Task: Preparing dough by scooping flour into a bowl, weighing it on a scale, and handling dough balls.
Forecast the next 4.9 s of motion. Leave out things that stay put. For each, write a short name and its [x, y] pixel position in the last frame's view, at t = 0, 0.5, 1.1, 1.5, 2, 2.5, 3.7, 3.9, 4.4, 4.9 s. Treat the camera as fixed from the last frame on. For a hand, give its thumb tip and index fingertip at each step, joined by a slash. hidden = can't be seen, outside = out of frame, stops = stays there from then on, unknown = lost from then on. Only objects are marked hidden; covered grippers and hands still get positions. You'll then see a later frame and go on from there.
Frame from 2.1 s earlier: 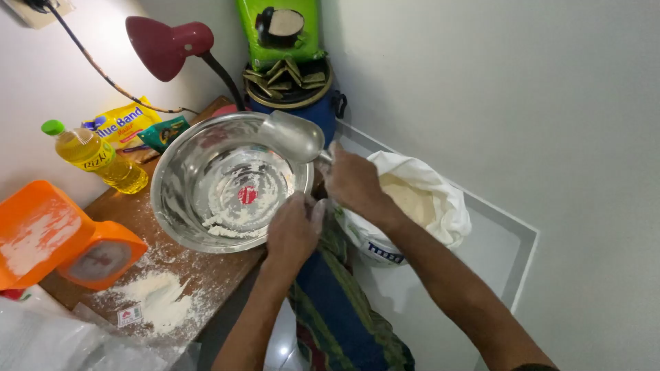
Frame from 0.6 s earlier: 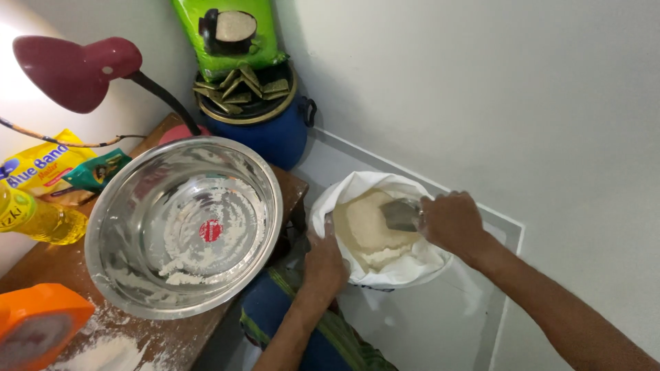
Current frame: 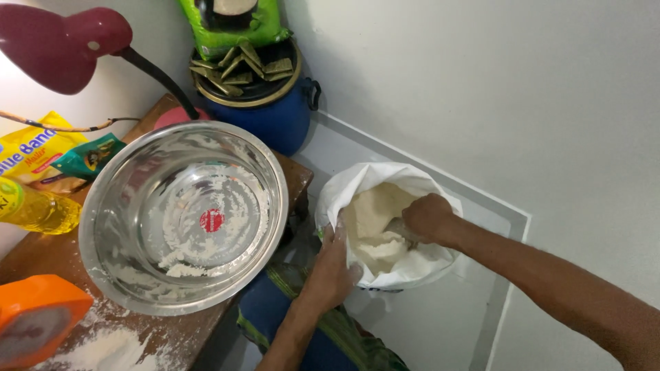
metal flour scoop: [400, 231] [388, 243] [374, 245] [372, 231] [388, 217] [391, 183] [174, 200] [161, 200] [401, 199] [382, 207]
left hand: [357, 266]/[339, 212] [358, 266]/[342, 211] [357, 266]/[341, 212] [355, 267]/[332, 210] [350, 252]/[332, 208] [329, 215]/[311, 198] [59, 240]/[98, 218] [80, 230]/[112, 209] [315, 194]/[301, 181] [333, 216]/[324, 203]
right hand: [417, 231]/[422, 226] [402, 243]/[415, 246] [388, 246]/[396, 247] [389, 231]/[398, 237] [412, 223]/[429, 231] [418, 178]/[446, 197] [206, 204]/[211, 199] [201, 197]/[211, 195] [428, 207]/[441, 199] [393, 212]/[400, 218]

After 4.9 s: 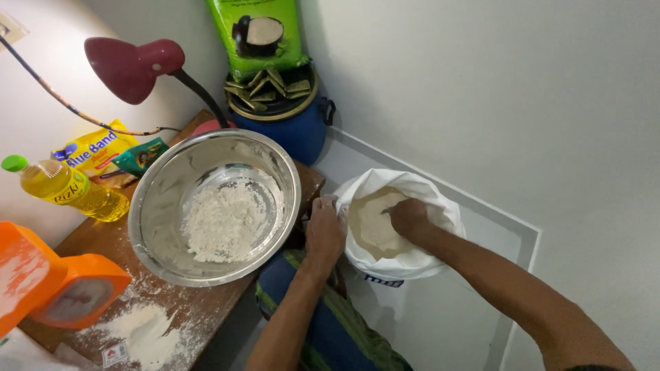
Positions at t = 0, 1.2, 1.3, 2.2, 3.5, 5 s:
metal flour scoop: [389, 211] [370, 220] [372, 217] [415, 186] [230, 189] [385, 199]
left hand: [341, 210]/[334, 200] [342, 206]/[337, 195] [340, 205]/[334, 194] [334, 172]/[342, 165] [137, 206]/[168, 187] [350, 196]/[344, 194]
right hand: [399, 216]/[405, 221] [383, 222]/[389, 216] [390, 220]/[398, 219] [437, 185]/[445, 197] [248, 174]/[259, 176] [393, 208]/[399, 211]

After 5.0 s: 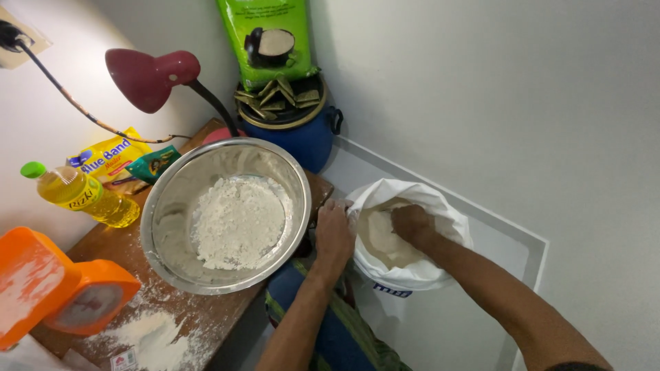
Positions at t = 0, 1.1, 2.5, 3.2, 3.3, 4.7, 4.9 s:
metal flour scoop: [388, 211] [378, 232] [345, 164] [222, 182] [210, 196] hidden hidden
left hand: [354, 210]/[348, 208] [352, 207]/[349, 205] [241, 165]/[277, 145] [190, 207]/[185, 202] [171, 212]/[175, 204] [383, 213]/[372, 193] [384, 209]/[372, 191]
right hand: [397, 221]/[402, 224] [393, 232]/[394, 229] [378, 160]/[406, 177] [248, 183]/[256, 180] [241, 194]/[245, 192] [414, 220]/[418, 225] [414, 218]/[420, 222]

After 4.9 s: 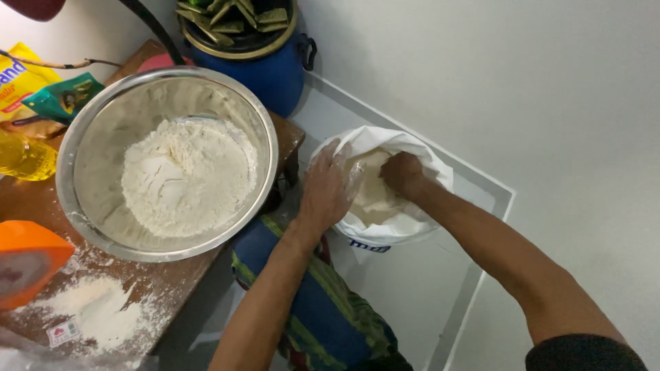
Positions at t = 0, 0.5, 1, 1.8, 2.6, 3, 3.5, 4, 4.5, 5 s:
metal flour scoop: hidden [383, 186] [378, 200] [368, 183] [383, 127] [291, 122] [171, 155] [138, 111] [390, 170] hidden
left hand: [362, 168]/[349, 146] [361, 162]/[351, 145] [365, 159]/[353, 145] [329, 139]/[340, 135] [287, 110]/[318, 103] [198, 112]/[204, 95] [74, 156]/[103, 145] [84, 149]/[129, 141] [329, 133]/[334, 130] [351, 141]/[355, 143]
right hand: [391, 173]/[396, 178] [391, 198]/[399, 195] [380, 201]/[392, 199] [394, 190]/[399, 199] [409, 127]/[424, 149] [315, 112]/[344, 134] [201, 137]/[219, 138] [187, 120]/[197, 116] [407, 166]/[423, 166] [374, 150]/[376, 158]

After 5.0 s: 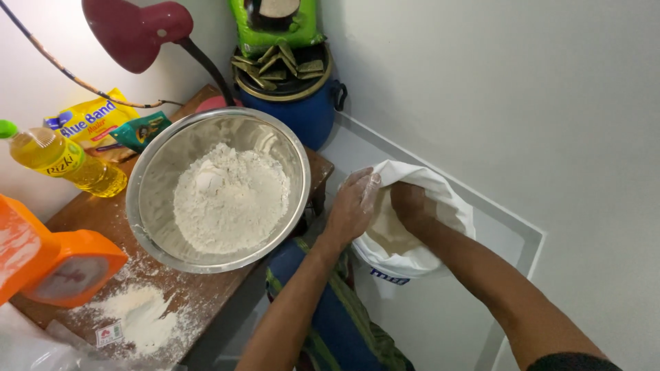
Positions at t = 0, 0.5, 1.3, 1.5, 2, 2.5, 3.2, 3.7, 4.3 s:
metal flour scoop: hidden hidden [385, 214] [392, 214] [409, 195] [380, 154] [238, 164] [207, 156] [363, 162]
left hand: [376, 176]/[380, 178] [378, 175]/[382, 173] [377, 179]/[381, 175] [371, 172]/[379, 174] [357, 158]/[374, 162] [299, 138]/[325, 126] [156, 172]/[195, 159] [147, 179]/[178, 165] [238, 156]/[262, 147]
right hand: [398, 185]/[399, 193] [384, 207]/[390, 210] [397, 220]/[400, 218] [405, 219]/[413, 225] [431, 198]/[446, 217] [406, 155]/[428, 176] [252, 165]/[282, 170] [231, 162]/[245, 163] [384, 169]/[410, 163]

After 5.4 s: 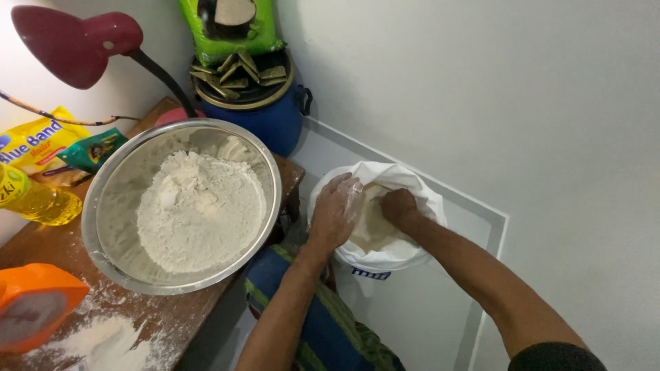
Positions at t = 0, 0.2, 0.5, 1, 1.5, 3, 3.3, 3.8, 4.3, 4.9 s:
metal flour scoop: hidden hidden [369, 220] [362, 216] [385, 201] [162, 172] [174, 154] [391, 183] hidden hidden
left hand: [355, 196]/[359, 182] [365, 194]/[362, 180] [366, 195]/[361, 182] [354, 182]/[356, 175] [326, 164]/[341, 160] [101, 182]/[135, 177] [124, 182]/[139, 173] [346, 210]/[343, 188] [333, 218]/[334, 187] [331, 221]/[333, 187]
right hand: [392, 208]/[397, 212] [386, 213]/[392, 219] [374, 223]/[381, 224] [365, 214]/[376, 224] [406, 200]/[423, 217] [190, 165]/[207, 168] [210, 161]/[223, 160] [404, 189]/[424, 182] [368, 183]/[370, 184] [353, 189]/[360, 188]

